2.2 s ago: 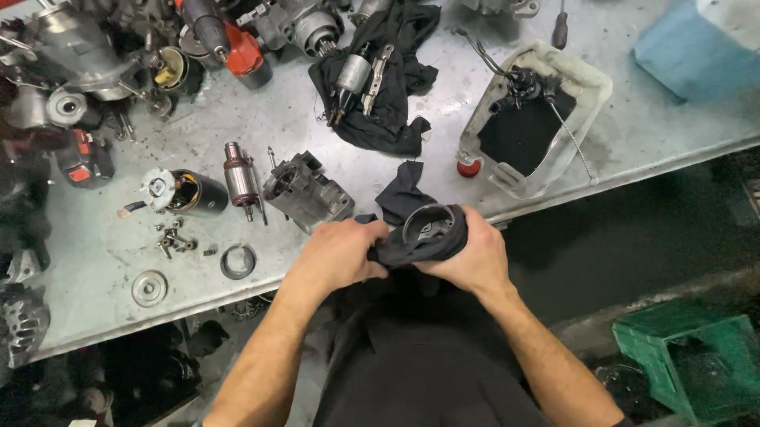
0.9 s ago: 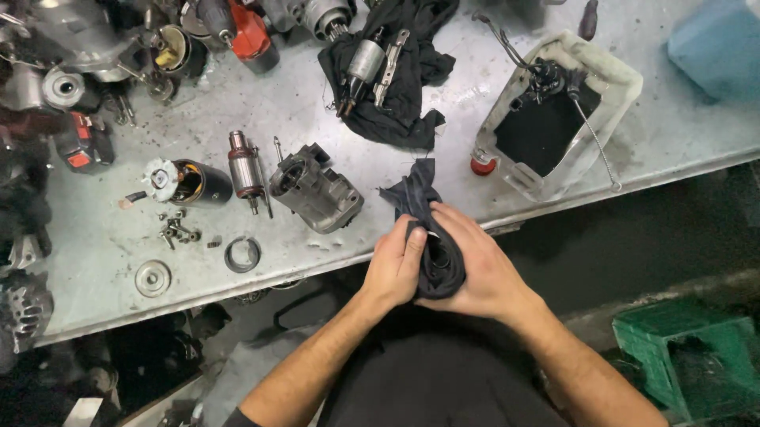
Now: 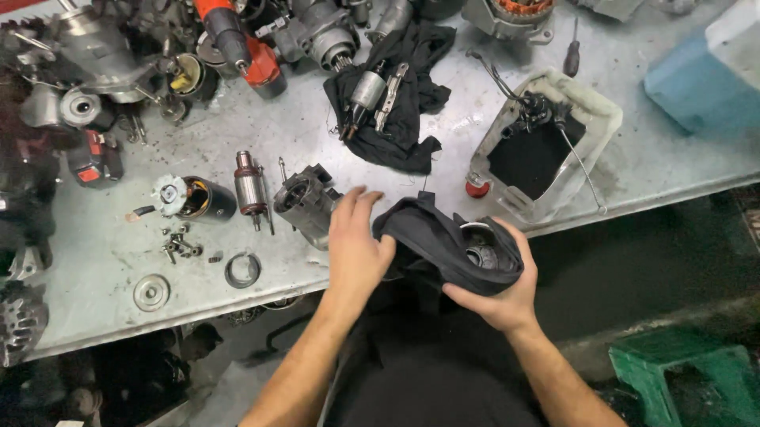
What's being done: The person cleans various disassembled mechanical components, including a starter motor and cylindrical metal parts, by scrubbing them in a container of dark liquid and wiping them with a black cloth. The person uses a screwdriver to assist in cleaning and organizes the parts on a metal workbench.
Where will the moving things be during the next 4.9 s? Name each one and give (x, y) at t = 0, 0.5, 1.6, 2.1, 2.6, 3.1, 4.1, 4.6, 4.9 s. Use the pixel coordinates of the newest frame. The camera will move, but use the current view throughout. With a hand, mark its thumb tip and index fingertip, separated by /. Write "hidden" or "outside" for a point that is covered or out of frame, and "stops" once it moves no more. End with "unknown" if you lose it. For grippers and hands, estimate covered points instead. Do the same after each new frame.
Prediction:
round metal starter end cap: (484, 250) (510, 219) hidden (456, 243) (438, 247) (414, 270) (426, 271) (447, 261) (454, 263)
black wiping cloth: (439, 246) (460, 228) (466, 231) (451, 234) (443, 262) (430, 263) (425, 296) (438, 279) (436, 282)
left hand: (390, 237)/(390, 210) (426, 267)/(424, 238) (419, 254)/(419, 222) (417, 229)/(435, 215) (406, 238)/(434, 241) (394, 251)/(411, 254) (393, 246)/(413, 254) (409, 260)/(411, 250) (405, 255)/(392, 243)
right hand: (448, 288)/(492, 220) (465, 249)/(509, 201) (498, 258)/(478, 214) (460, 295)/(480, 216) (427, 300)/(463, 214) (423, 308)/(444, 280) (425, 312)/(466, 248) (434, 312)/(467, 234) (441, 301)/(466, 237)

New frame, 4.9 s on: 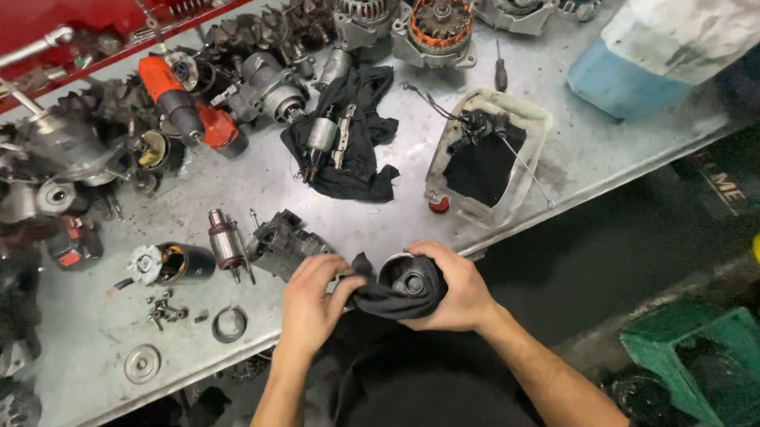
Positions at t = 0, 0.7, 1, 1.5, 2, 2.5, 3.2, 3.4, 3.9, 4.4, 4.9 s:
round metal starter end cap: (407, 278) (403, 285) (405, 275) (409, 272) (402, 283) (389, 287) (405, 296) (399, 296) (385, 296) (379, 292) (373, 288)
black wiping cloth: (394, 299) (395, 302) (406, 292) (398, 299) (393, 299) (381, 297) (384, 277) (381, 291) (363, 287) (378, 295) (381, 295)
left hand: (361, 279)/(346, 270) (373, 324)/(366, 314) (382, 286)/(375, 280) (384, 323)/(383, 296) (375, 284)/(358, 274) (378, 289)/(392, 280) (382, 301)/(389, 272) (394, 308)/(395, 274) (371, 305)/(376, 272) (378, 302)/(382, 272) (372, 292)/(375, 269)
right hand: (404, 316)/(412, 252) (411, 329)/(409, 262) (410, 323)/(412, 263) (408, 311)/(415, 256) (396, 326)/(405, 261) (394, 337)/(395, 281) (443, 281)/(439, 274) (406, 330)/(394, 301) (406, 340)/(396, 281) (409, 359)/(384, 294) (405, 334)/(397, 291)

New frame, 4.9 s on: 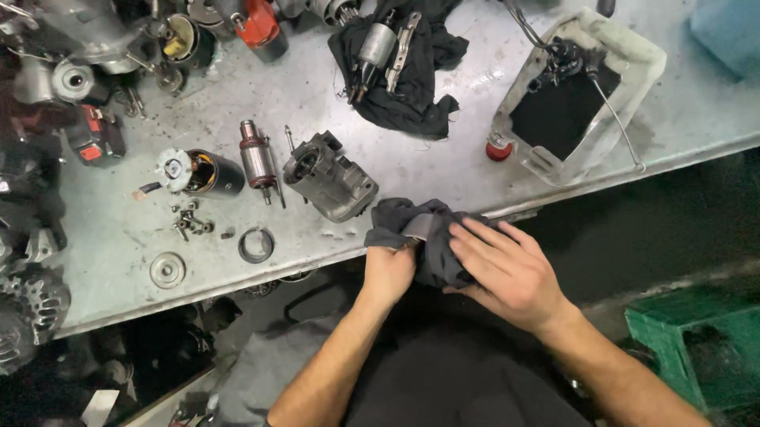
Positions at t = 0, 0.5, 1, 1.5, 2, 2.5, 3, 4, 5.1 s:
round metal starter end cap: (422, 234) (422, 228) (438, 252) (448, 232) (445, 224) (439, 212) (440, 216) (454, 235) (471, 250)
black wiping cloth: (430, 243) (424, 237) (435, 230) (441, 221) (448, 236) (448, 233) (452, 241) (441, 247) (445, 255)
left hand: (415, 237)/(423, 214) (422, 230)/(429, 218) (442, 233)/(457, 224) (444, 225)/(459, 215) (439, 224)/(452, 207) (431, 217)/(437, 198) (431, 216)/(438, 201) (426, 239)/(431, 208) (451, 244)/(458, 227)
right hand: (454, 289)/(456, 243) (451, 286)/(459, 243) (469, 268)/(455, 227) (469, 250)/(468, 216) (485, 251)/(494, 219) (451, 278)/(484, 224) (487, 282)/(500, 271) (484, 282)/(505, 269) (464, 310)/(511, 239)

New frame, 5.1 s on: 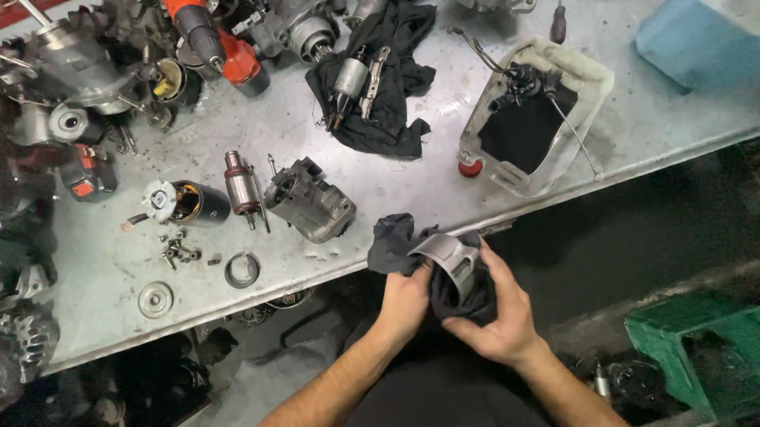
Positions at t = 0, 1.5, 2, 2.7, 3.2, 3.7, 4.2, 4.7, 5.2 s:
round metal starter end cap: (451, 261) (479, 257) (435, 262) (393, 255) (420, 217) (424, 196) (421, 206) (456, 200) (722, 160)
black wiping cloth: (427, 267) (430, 247) (450, 247) (445, 258) (423, 230) (435, 220) (426, 207) (410, 215) (441, 201)
left hand: (434, 256)/(440, 240) (437, 247)/(460, 239) (427, 263)/(452, 237) (347, 235)/(403, 223) (450, 220)/(434, 204) (440, 193)/(415, 186) (397, 208)/(400, 190) (387, 213)/(389, 200) (414, 241)/(423, 183)
right hand: (446, 319)/(486, 248) (497, 268)/(511, 232) (436, 302)/(460, 238) (476, 321)/(479, 285) (462, 251)/(458, 251) (470, 242)/(463, 241) (472, 217)/(487, 185) (474, 192)/(483, 197) outside

